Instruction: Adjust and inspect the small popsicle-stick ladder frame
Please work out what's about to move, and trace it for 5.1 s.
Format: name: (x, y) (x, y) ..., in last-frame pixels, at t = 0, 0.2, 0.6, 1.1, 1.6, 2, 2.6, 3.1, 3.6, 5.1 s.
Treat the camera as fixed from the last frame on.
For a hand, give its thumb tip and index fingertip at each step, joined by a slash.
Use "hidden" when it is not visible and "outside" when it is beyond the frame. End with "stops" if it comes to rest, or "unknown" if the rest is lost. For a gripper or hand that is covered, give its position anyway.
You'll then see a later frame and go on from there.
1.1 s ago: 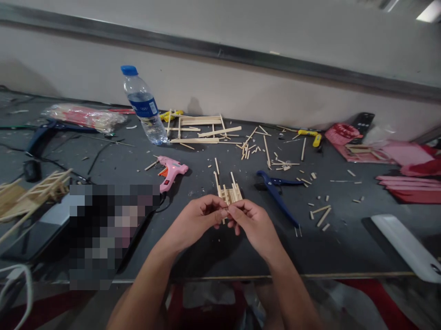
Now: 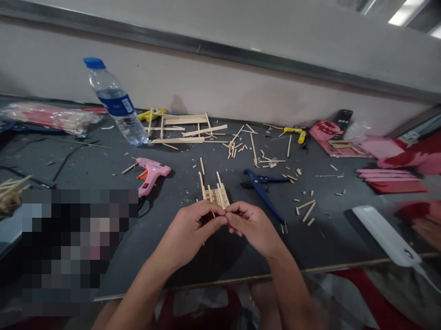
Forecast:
left hand: (224, 219)/(227, 219) (221, 219)/(225, 216) (209, 215)/(214, 214) (209, 221)/(210, 219) (204, 219)/(211, 201) (208, 221)/(214, 211) (207, 214)/(209, 211) (198, 209)/(202, 210) (202, 218)/(205, 222) (206, 214)/(209, 198)
right hand: (225, 216)/(222, 217) (220, 214)/(221, 215) (208, 225)/(210, 215) (209, 215)/(211, 211) (211, 210)/(212, 212) (220, 215)/(223, 221) (214, 209)/(212, 213) (213, 214)/(203, 206) (215, 216)/(210, 218) (212, 220)/(209, 200)

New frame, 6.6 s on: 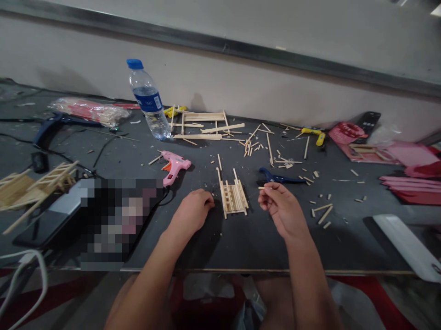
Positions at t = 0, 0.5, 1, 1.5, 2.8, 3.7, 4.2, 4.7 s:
small wooden stick ladder frame: (234, 196) (234, 196) (234, 196) (228, 193) (222, 193) (219, 189) (210, 189) (204, 190)
short wooden stick piece: (262, 188) (256, 186) (250, 190) hidden hidden hidden hidden hidden
left hand: (211, 203)/(215, 207) (189, 188)/(193, 186) (200, 200)/(203, 201) (223, 198)/(226, 192) (217, 191)/(219, 178) (217, 193)/(219, 178) (211, 196)/(211, 177) (211, 201)/(204, 175)
right hand: (265, 188)/(267, 187) (258, 187)/(258, 184) (254, 189)/(253, 187) (240, 197)/(240, 192) (240, 193)/(233, 187) (231, 197)/(226, 183) (237, 191)/(229, 182) (235, 190)/(229, 184)

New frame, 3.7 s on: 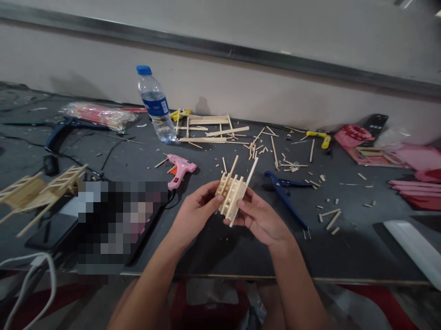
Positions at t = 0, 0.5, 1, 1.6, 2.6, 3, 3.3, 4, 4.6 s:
left hand: (224, 196)/(225, 182) (219, 200)/(218, 180) (219, 204)/(211, 179) (215, 196)/(215, 186) (227, 208)/(228, 200) (224, 204)/(227, 198) (220, 198)/(214, 178) (224, 200)/(225, 191) (221, 198)/(223, 190)
right hand: (238, 201)/(233, 186) (244, 195)/(236, 185) (242, 194)/(236, 188) (247, 204)/(235, 191) (232, 203)/(240, 183) (234, 200)/(239, 183) (239, 196)/(232, 188) (239, 197)/(232, 194) (239, 201)/(235, 192)

